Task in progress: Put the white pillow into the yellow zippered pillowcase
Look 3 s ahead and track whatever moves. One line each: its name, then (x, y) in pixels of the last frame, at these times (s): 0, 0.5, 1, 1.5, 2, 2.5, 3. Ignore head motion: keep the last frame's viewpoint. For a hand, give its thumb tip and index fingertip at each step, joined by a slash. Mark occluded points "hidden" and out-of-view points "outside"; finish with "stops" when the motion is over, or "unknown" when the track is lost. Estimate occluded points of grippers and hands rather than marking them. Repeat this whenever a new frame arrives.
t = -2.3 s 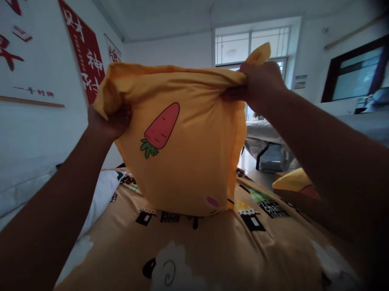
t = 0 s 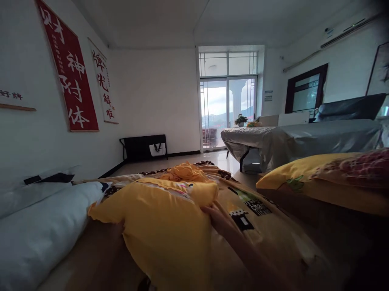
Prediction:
yellow zippered pillowcase: hidden (173, 203) (174, 209) (172, 212) (155, 227) (154, 240) (152, 242)
white pillow: hidden (165, 196) (177, 215) (178, 215) (149, 215) stops

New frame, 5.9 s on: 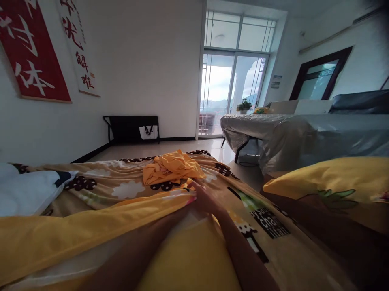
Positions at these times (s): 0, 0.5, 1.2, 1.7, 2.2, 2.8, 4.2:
yellow zippered pillowcase: (146, 247) (148, 254) (147, 260) (145, 265) (145, 268) (145, 268) (140, 267)
right hand: (193, 198)/(188, 189) (199, 193)/(194, 189) (204, 193)/(196, 189) (203, 193)/(195, 186) (202, 193)/(194, 190) stops

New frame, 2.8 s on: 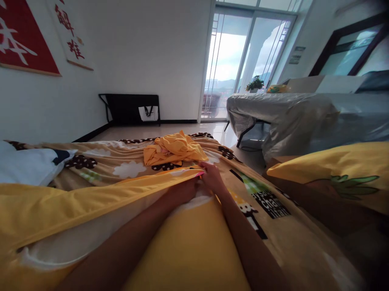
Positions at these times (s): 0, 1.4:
left hand: (200, 183)/(204, 175) (199, 174)/(201, 169)

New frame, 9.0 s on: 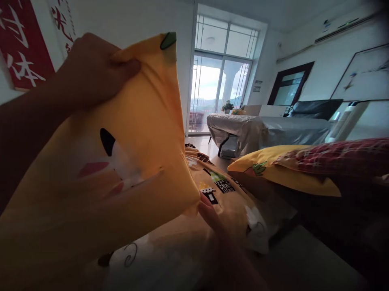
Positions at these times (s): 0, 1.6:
yellow zippered pillowcase: (103, 178) (99, 196)
left hand: (138, 65)/(120, 81) (106, 143)/(99, 156)
right hand: (193, 198)/(189, 201) (178, 179)/(175, 174)

